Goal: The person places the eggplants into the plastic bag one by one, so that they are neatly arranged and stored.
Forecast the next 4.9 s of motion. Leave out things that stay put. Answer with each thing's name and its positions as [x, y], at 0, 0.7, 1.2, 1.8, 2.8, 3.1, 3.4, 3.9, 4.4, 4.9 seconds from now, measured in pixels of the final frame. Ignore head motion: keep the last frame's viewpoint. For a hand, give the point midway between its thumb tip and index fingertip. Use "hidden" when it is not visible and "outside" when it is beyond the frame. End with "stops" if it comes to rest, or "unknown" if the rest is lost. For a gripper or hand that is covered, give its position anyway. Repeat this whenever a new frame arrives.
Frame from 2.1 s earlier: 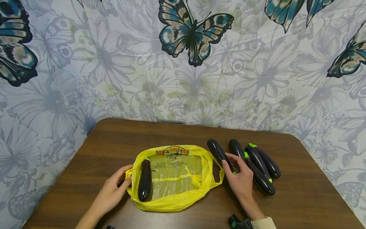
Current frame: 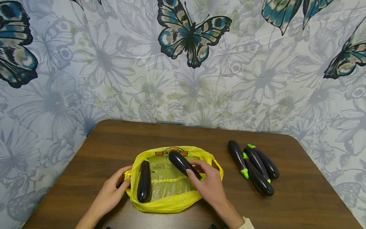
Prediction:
dark purple eggplant: [183, 164] [170, 167] [165, 170] [159, 173] [156, 176] stops
right hand: [188, 168] [173, 170] [167, 172] [160, 176] [159, 180] [166, 178] [175, 175] [194, 166] [212, 157] [225, 153]

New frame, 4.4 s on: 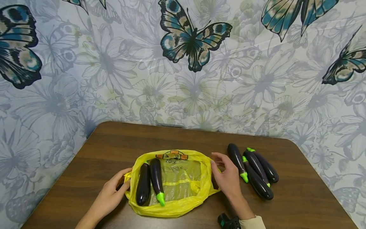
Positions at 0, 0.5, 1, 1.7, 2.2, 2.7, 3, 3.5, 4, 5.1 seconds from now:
dark purple eggplant: [237, 160] [237, 160] [236, 158] [231, 159] [227, 159] [227, 159] [226, 158] [222, 156] [212, 157] [188, 170]
right hand: [212, 159] [224, 156] [234, 156] [233, 159] [231, 161] [231, 161] [230, 159] [225, 157] [215, 159] [194, 170]

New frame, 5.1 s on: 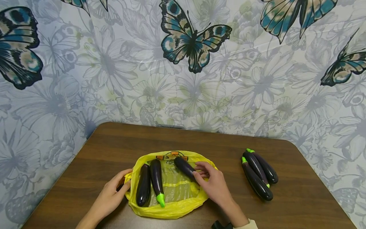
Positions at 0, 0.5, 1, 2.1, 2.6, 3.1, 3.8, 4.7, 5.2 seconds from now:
dark purple eggplant: [188, 170] [178, 178] [170, 183] stops
right hand: [194, 171] [183, 181] [175, 188] [178, 187] [186, 180] [198, 172] [216, 161] [235, 157] [240, 160]

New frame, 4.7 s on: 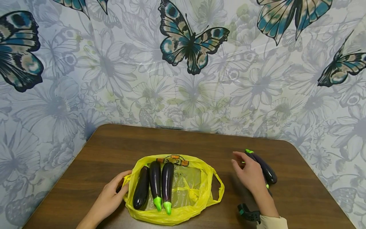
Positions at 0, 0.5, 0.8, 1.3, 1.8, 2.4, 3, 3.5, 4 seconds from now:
dark purple eggplant: hidden hidden hidden [250, 174] [249, 175] [247, 180] stops
right hand: [234, 158] [239, 160] [241, 161] [244, 162] [244, 164] [242, 167] [241, 170] [240, 170] [238, 168]

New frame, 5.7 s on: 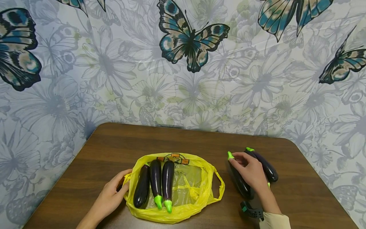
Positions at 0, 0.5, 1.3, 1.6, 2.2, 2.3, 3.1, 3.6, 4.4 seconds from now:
dark purple eggplant: [241, 179] [236, 179] [228, 179] [226, 177] [218, 178] [217, 178] [198, 184] [194, 187] [189, 188]
right hand: [232, 159] [229, 158] [226, 155] [226, 154] [220, 153] [219, 153] [205, 158] [198, 163] [189, 174]

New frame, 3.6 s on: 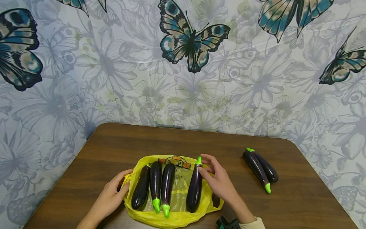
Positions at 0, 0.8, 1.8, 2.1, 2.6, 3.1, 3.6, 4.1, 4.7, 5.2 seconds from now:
dark purple eggplant: [194, 188] [190, 188] [187, 189] [183, 189] [178, 189] stops
right hand: [199, 163] [189, 174] [190, 192] [187, 192] [182, 191] [181, 191] [192, 184] [212, 177] [229, 173] [246, 173]

